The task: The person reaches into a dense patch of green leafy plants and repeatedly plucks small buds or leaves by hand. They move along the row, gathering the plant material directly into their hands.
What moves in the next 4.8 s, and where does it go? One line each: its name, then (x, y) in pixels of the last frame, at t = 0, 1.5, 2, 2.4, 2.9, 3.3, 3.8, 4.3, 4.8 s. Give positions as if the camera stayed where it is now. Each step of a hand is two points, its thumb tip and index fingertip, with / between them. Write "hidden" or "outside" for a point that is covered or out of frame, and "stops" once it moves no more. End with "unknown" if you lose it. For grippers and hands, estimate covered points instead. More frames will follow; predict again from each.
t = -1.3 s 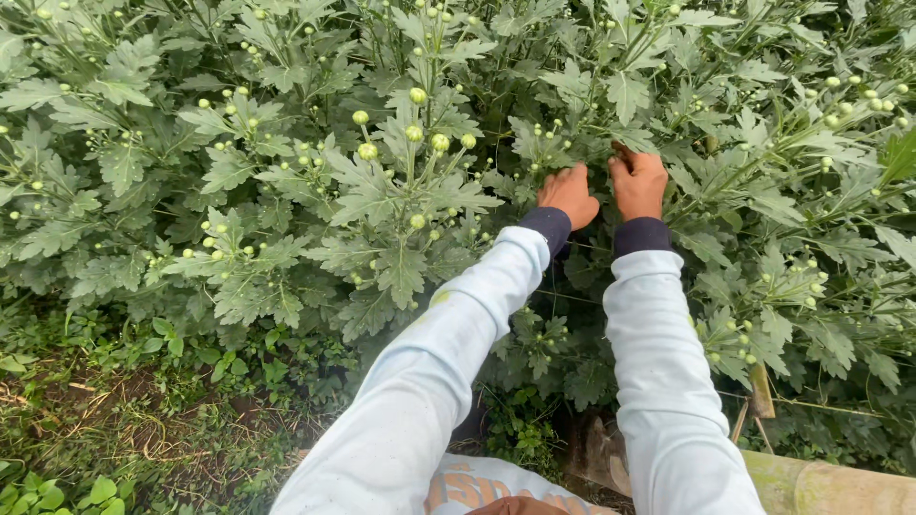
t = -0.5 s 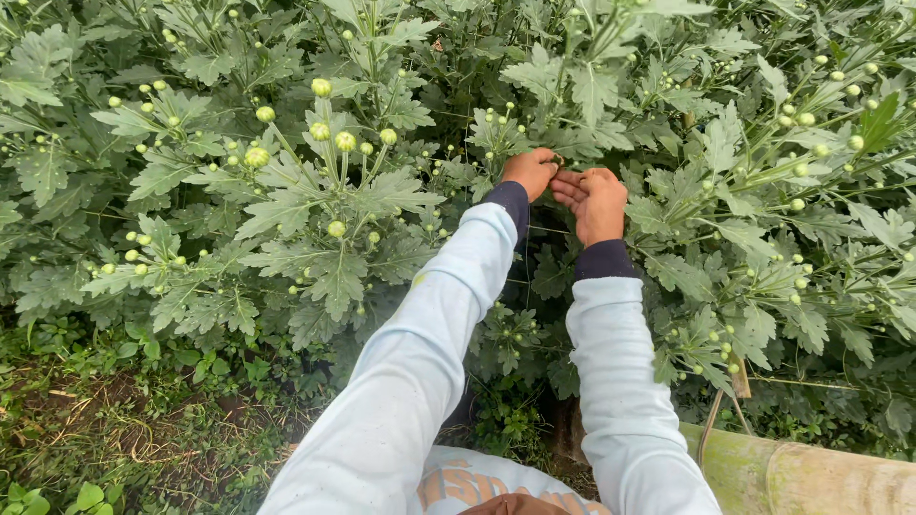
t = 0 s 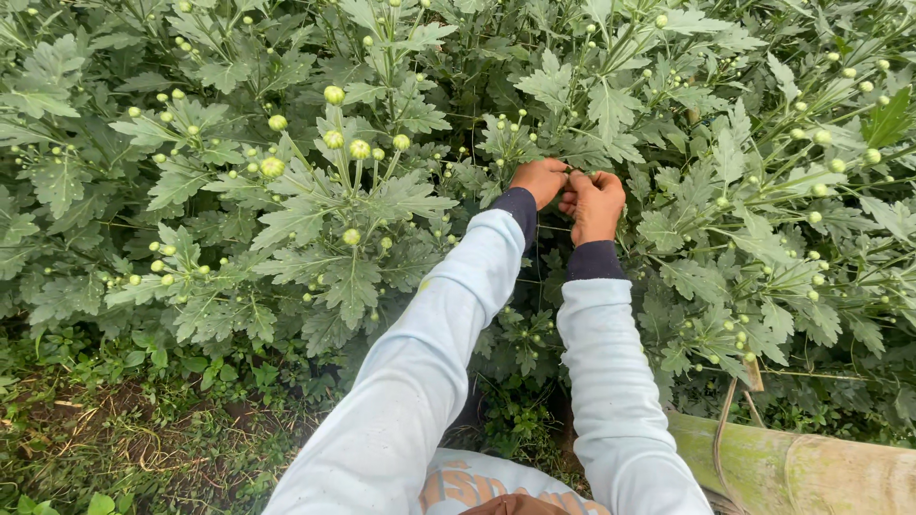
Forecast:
left hand: (564, 176)/(565, 167) (545, 205)/(533, 179) (542, 203)/(526, 174) (545, 207)/(531, 176) (527, 186)/(529, 181) (529, 153)/(527, 142) (527, 169)/(528, 161) (542, 178)/(546, 174) (549, 189)/(553, 184)
right hand: (577, 173)/(584, 179) (567, 179)/(571, 178) (566, 169)/(564, 156) (568, 152)/(565, 148) (580, 141)/(573, 143) (565, 151)/(567, 146) (580, 191)/(577, 185) (554, 184)/(555, 183) (567, 190)/(561, 182)

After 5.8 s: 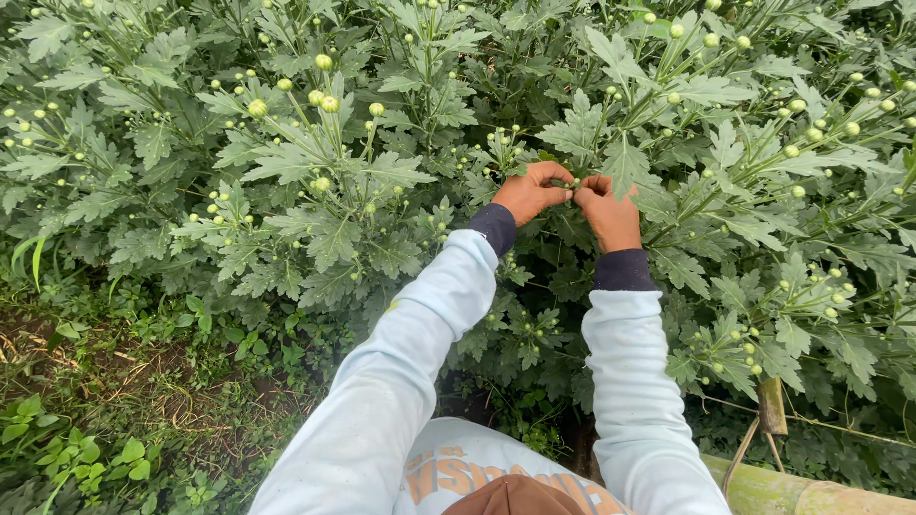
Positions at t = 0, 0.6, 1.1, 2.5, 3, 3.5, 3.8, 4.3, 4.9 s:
left hand: (567, 191)/(570, 182) (565, 186)/(572, 181) (563, 192)/(574, 180) (611, 264)/(633, 257) (607, 275)/(624, 273) (599, 276)/(614, 279) (597, 279)/(611, 287) (599, 282)/(614, 287) (615, 239)/(597, 258)
right hand: (583, 198)/(583, 193) (566, 180)/(572, 200) (582, 197)/(585, 192) (632, 276)/(635, 273) (630, 293)/(629, 285) (626, 281)/(624, 288) (630, 290)/(626, 289) (673, 248)/(669, 253) (662, 270)/(665, 262)

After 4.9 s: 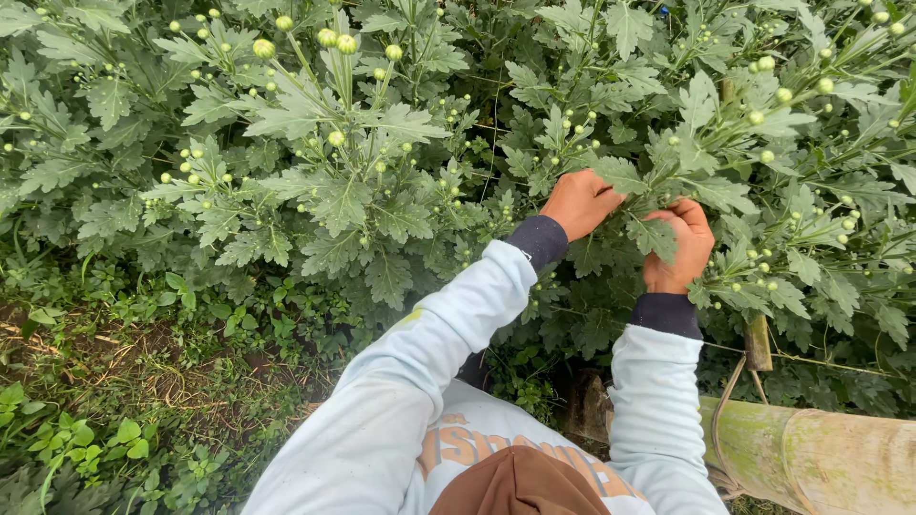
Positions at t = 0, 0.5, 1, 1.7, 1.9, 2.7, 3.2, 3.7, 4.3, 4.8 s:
left hand: (615, 187)/(596, 207) (618, 180)/(603, 197) (634, 184)/(647, 183) (613, 188)/(620, 186) (595, 197)/(596, 203) (596, 196)/(588, 190) (595, 194)/(582, 196) (599, 199)/(586, 187) (598, 196)/(591, 211) (599, 200)/(586, 196)
right hand: (661, 217)/(664, 208) (638, 223)/(636, 203) (648, 199)/(649, 193) (655, 220)/(659, 226) (645, 228)/(656, 208) (624, 223)/(617, 230) (627, 230)/(622, 224) (627, 237)/(626, 228) (622, 229)/(616, 231) (625, 228)/(621, 221)

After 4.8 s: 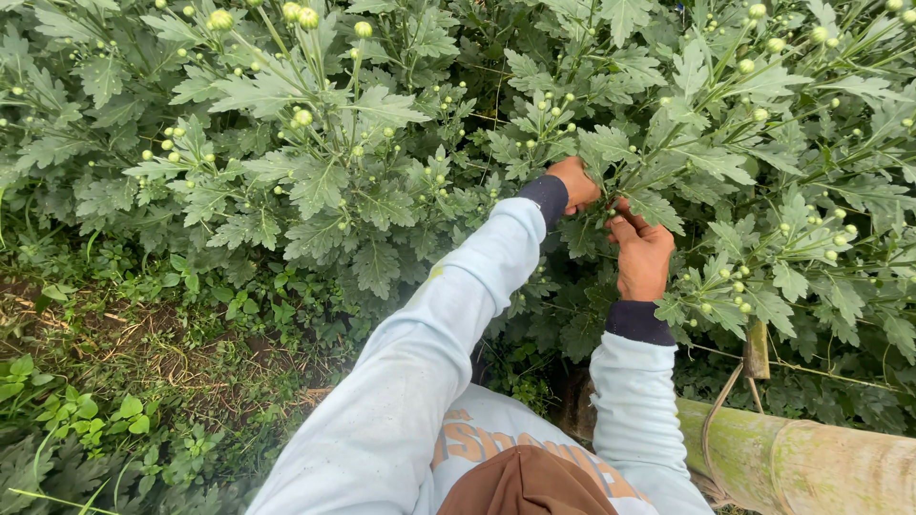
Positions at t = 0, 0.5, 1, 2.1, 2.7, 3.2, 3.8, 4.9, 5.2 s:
small green flower bud: hidden hidden hidden (329, 235) (314, 248) (313, 242) (318, 224) (327, 224) (323, 232)
left hand: (594, 194)/(582, 189) (511, 257)/(510, 267) (348, 247)/(342, 242) (324, 234)/(337, 221) (312, 239)/(323, 232) (307, 238)/(320, 230) (312, 226)/(323, 228) (324, 221)/(313, 244) (323, 232)/(308, 252)
right hand: (618, 223)/(614, 216) (599, 230)/(598, 228) (438, 313)/(424, 306) (300, 251)/(311, 241) (303, 260)/(307, 250) (338, 251)/(328, 244) (336, 224)/(342, 243) (367, 227)/(380, 245) (369, 241)/(380, 245)

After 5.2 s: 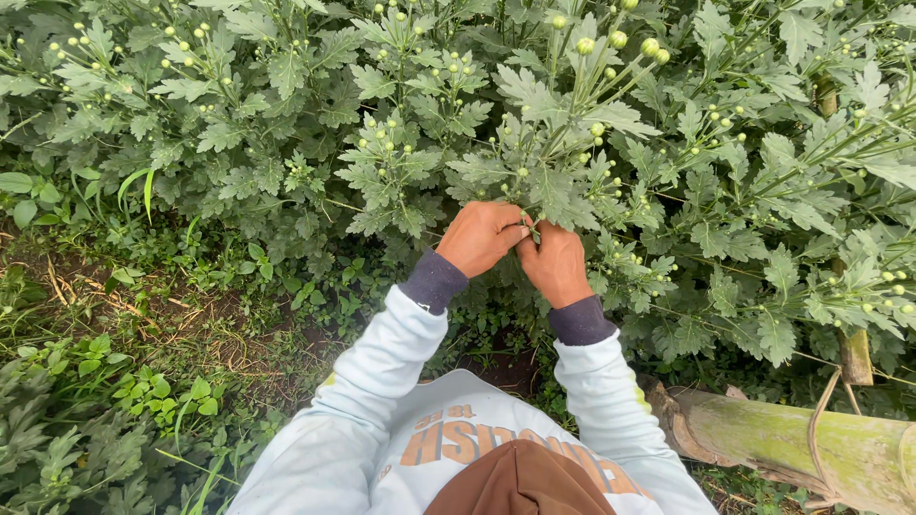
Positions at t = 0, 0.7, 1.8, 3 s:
small green flower bud: (525, 222) hidden (503, 272) (534, 272)
left hand: (523, 221)/(510, 239) (528, 249)/(531, 247) (493, 265)/(509, 263) (516, 276)/(537, 248)
right hand: (529, 235)/(533, 239) (541, 246)/(552, 244) (569, 198)/(575, 201) (605, 182)/(612, 181)

